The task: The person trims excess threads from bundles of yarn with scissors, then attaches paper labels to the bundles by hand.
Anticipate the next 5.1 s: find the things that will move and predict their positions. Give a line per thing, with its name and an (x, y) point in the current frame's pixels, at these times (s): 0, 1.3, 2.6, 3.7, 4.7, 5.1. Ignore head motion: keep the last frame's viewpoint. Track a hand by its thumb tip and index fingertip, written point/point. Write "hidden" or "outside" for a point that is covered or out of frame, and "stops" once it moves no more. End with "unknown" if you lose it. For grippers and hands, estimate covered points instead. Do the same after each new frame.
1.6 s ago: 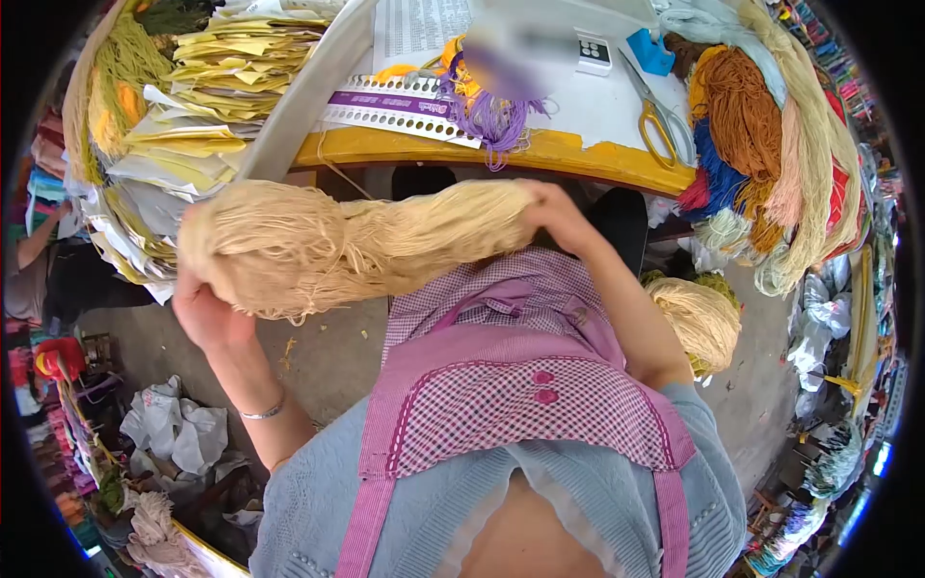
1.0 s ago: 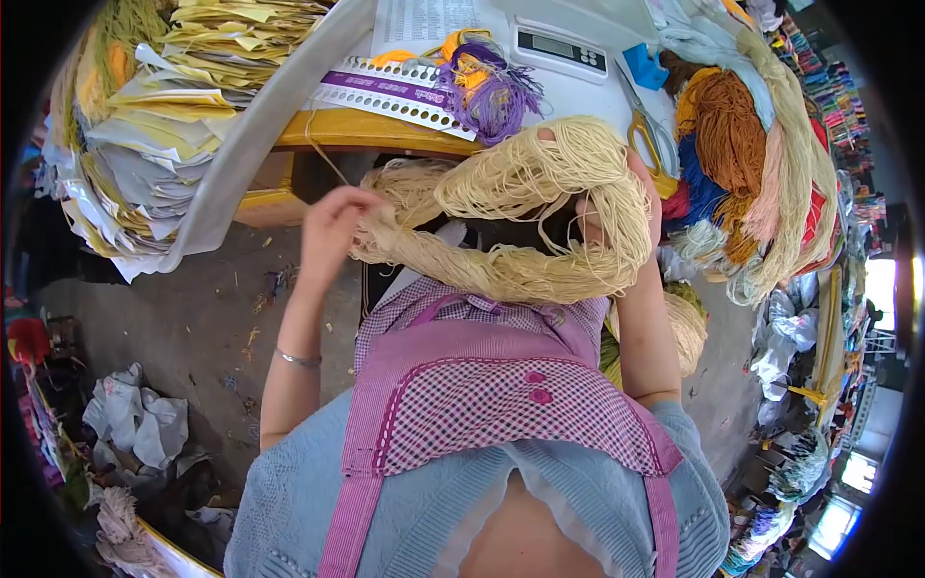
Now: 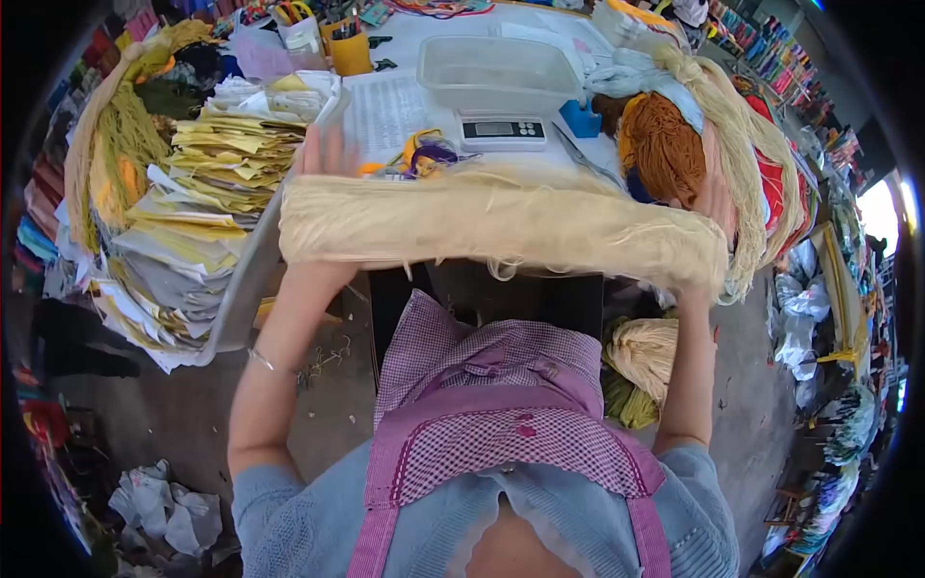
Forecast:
cream yarn skein: (499, 224) (453, 265) (422, 220) (586, 215) (437, 207) (440, 208)
gold-handled scissors: (581, 156) (581, 156) (521, 267) (741, 160) (528, 261) (527, 261)
short cream tie thread: hidden (530, 258) hidden hidden (453, 204) (457, 206)
left hand: (397, 196)/(380, 138) (450, 311)/(453, 182) (337, 147)/(401, 117) (548, 263)/(527, 180) (362, 141)/(443, 116) (371, 142)/(443, 119)
right hand: (664, 212)/(685, 181) (539, 270)/(538, 247) (548, 297)/(509, 308) (704, 178)/(684, 137) (555, 284)/(527, 307) (568, 278)/(528, 314)

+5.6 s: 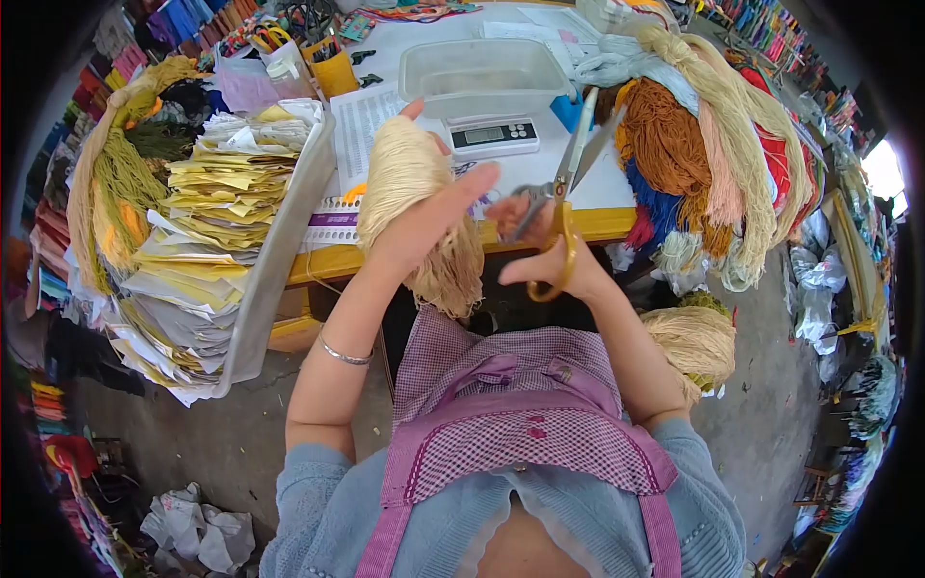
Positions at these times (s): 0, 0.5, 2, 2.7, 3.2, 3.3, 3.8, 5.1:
cream yarn skein: (419, 210) (460, 227) (435, 221) (432, 202) (426, 206) (428, 206) (442, 211) (375, 225)
gold-handled scissors: (558, 199) (570, 147) (514, 183) (583, 168) (554, 172) (561, 165) (567, 168) (612, 134)
short cream tie thread: hidden hidden (465, 198) (517, 217) (508, 220) (511, 214) hidden (548, 236)
left hand: (475, 158)/(433, 111) (412, 93)/(435, 106) (388, 116)/(418, 133) (432, 117)/(382, 88) (438, 130)/(394, 84) (444, 134)/(396, 85) (483, 175)/(435, 105) (335, 206)/(335, 111)
right hand: (502, 271)/(515, 218) (526, 191)/(532, 174) (489, 200)/(519, 185) (549, 214)/(571, 197) (533, 219)/(546, 202) (533, 213)/(547, 197) (554, 182)/(578, 183) (607, 172)/(633, 163)

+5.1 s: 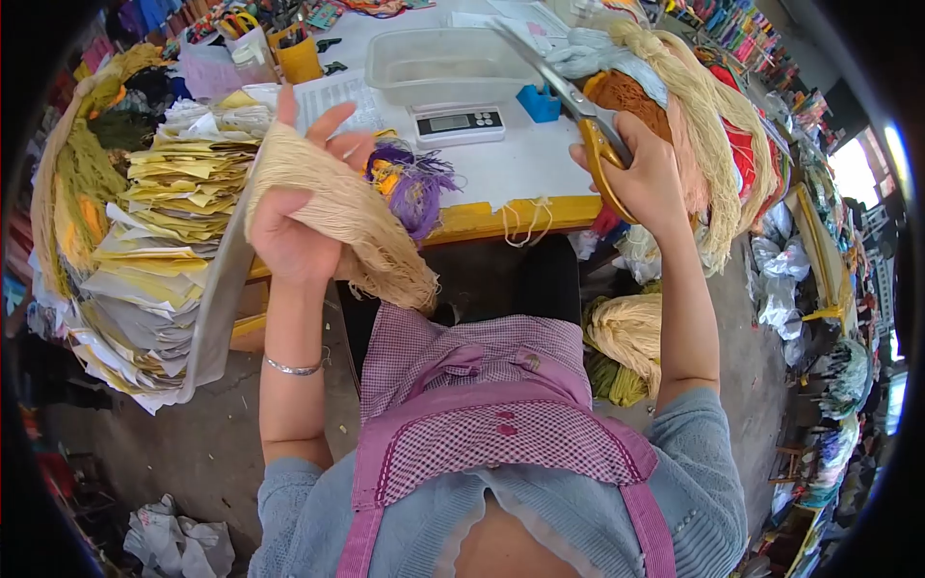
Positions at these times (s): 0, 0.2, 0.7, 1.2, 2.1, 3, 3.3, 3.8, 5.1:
cream yarn skein: (344, 210) (380, 198) (551, 192) (537, 219) (522, 257) (463, 196) (498, 209) (379, 233) (325, 270)
gold-handled scissors: (585, 123) (578, 124) (727, 116) (735, 186) (573, 191) (517, 187) (599, 135) (539, 223) (452, 301)
left hand: (304, 189)/(305, 90) (474, 191)/(428, 82) (521, 245)/(505, 162) (477, 263)/(450, 159) (515, 346)/(538, 303) (408, 120)/(467, 127) (455, 152)/(447, 117) (206, 250)/(294, 263) (170, 320)/(200, 311)
right hand: (578, 159)/(604, 151) (516, 229)/(530, 147) (671, 147)/(664, 112) (697, 207)/(697, 196) (573, 223)/(544, 231) (485, 248)/(511, 204) (570, 193)/(565, 157) (543, 265)/(515, 249) (493, 323)/(462, 342)

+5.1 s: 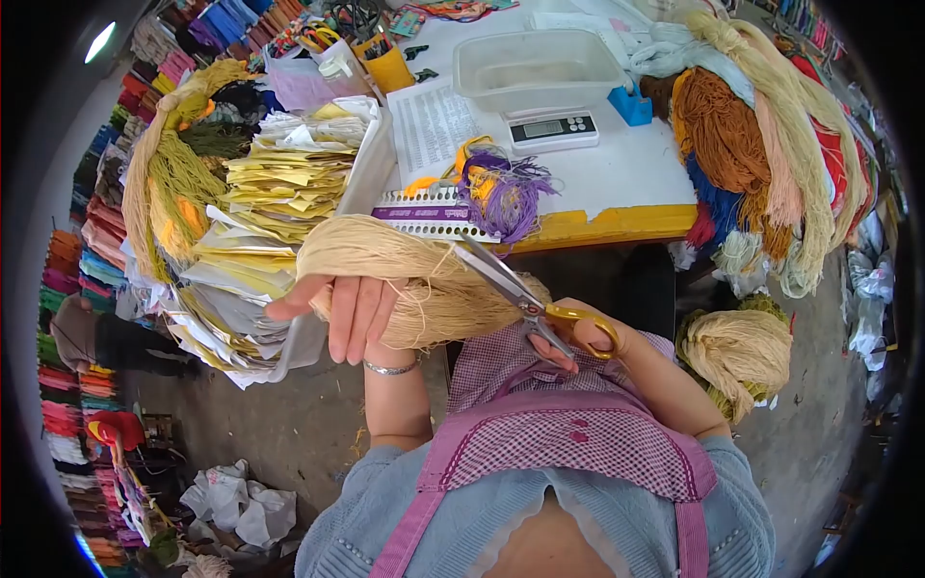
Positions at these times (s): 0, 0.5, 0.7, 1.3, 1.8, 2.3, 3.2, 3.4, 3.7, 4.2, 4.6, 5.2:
cream yarn skein: (412, 277) (448, 212) (466, 203) (492, 189) (505, 225) (525, 229) (524, 222) (512, 223) (474, 184) (281, 245) (338, 400) (429, 314)
gold-handled scissors: (538, 311) (587, 251) (586, 277) (552, 233) (557, 260) (575, 247) (595, 257) (639, 219) (652, 161) stops
left hand: (266, 314)/(291, 311) (341, 152)/(427, 110) (419, 105)/(445, 88) (500, 188)/(485, 137) (510, 221)/(527, 210) (551, 241)/(566, 224) (567, 240)/(568, 213) (544, 229)/(550, 200) (450, 149)/(513, 163) unknown
right hand: (573, 336)/(546, 351) (573, 305)/(559, 274) (614, 325)/(540, 314) (623, 236)/(492, 275) (560, 278)/(536, 308) (581, 248)/(544, 284) (612, 246)/(583, 299) (636, 215)/(631, 258) (649, 183)/(679, 183) (536, 198)/(497, 217) (510, 374)/(483, 368) (460, 308)/(451, 294)

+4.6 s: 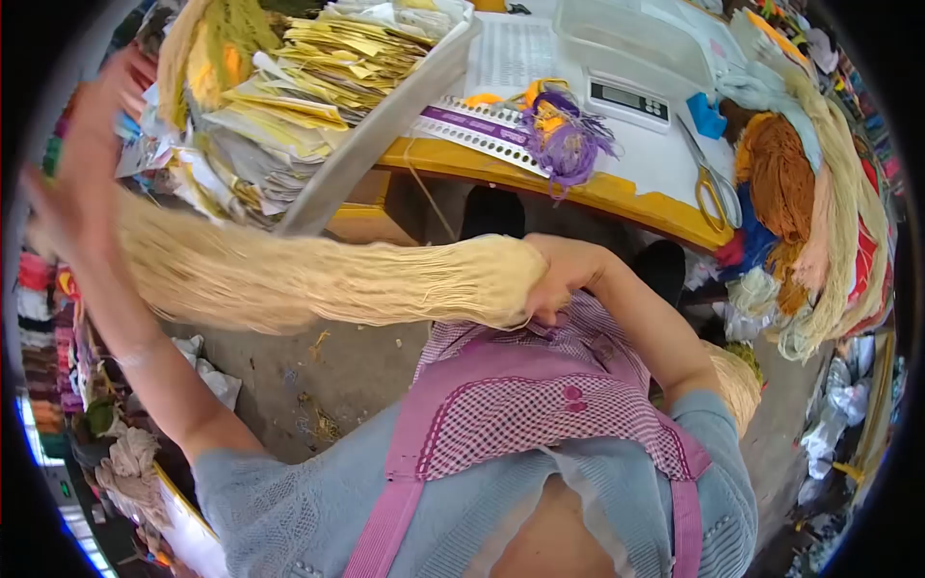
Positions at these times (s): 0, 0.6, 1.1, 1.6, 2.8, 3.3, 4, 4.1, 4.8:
cream yarn skein: (332, 277) (467, 212) (477, 184) (468, 179) (466, 188) (478, 195) (436, 217) (433, 205) (433, 180)
right hand: (524, 306)/(495, 292) (504, 216)/(493, 203) (528, 157)/(520, 165) (523, 165)/(521, 169) (529, 167)/(530, 176) (545, 189)/(555, 184) outside outside (480, 108)/(479, 107)

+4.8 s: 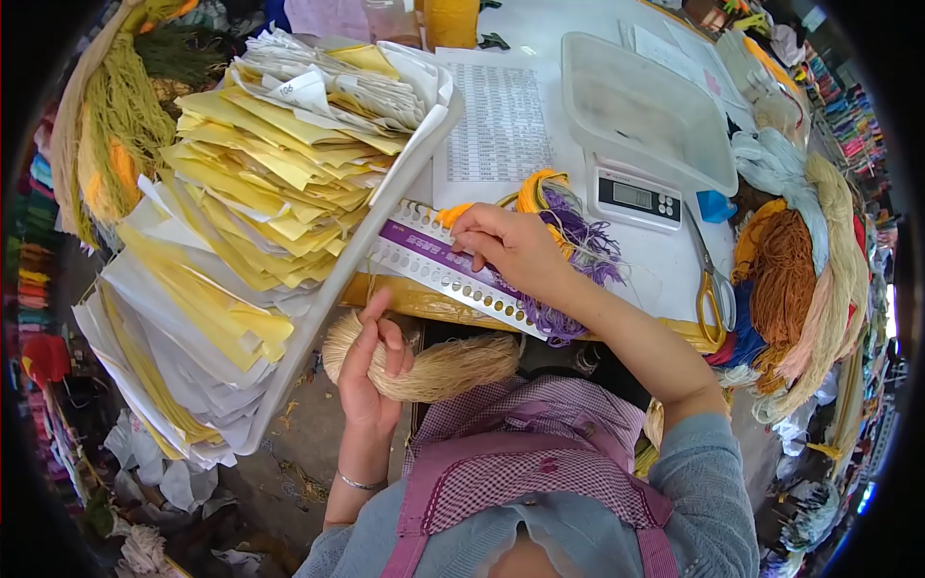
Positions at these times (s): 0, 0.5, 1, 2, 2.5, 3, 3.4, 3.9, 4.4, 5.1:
cream yarn skein: (419, 364) (425, 356) (402, 347) (393, 335) (406, 334) (398, 371) (402, 399) (364, 436) (389, 501) (536, 490)
purple and white punched thread card: (448, 263) (451, 262) (441, 279) (452, 285) (447, 280) (449, 275) (452, 275) (459, 269) stops
single cream yarn strand: hidden hidden hidden (418, 266) (403, 408) (390, 290) (335, 349) (375, 320) stops
left hand: (364, 327)/(384, 298) (379, 312)/(390, 281) (379, 310)/(392, 280) (392, 274)/(405, 271) (402, 286)/(406, 253) (352, 329)/(363, 327) (280, 404)/(288, 422) (274, 443)/(276, 426) (261, 535)/(272, 532) (302, 467)/(344, 433)
right hand: (465, 242)/(462, 236) (462, 244)/(460, 241) (415, 246)/(416, 239) (414, 277)/(414, 255) (407, 276)/(403, 220) (413, 279)/(408, 240) (409, 274)/(411, 240) (391, 434)/(377, 387) (447, 500)/(427, 446) (672, 493)/(674, 460)

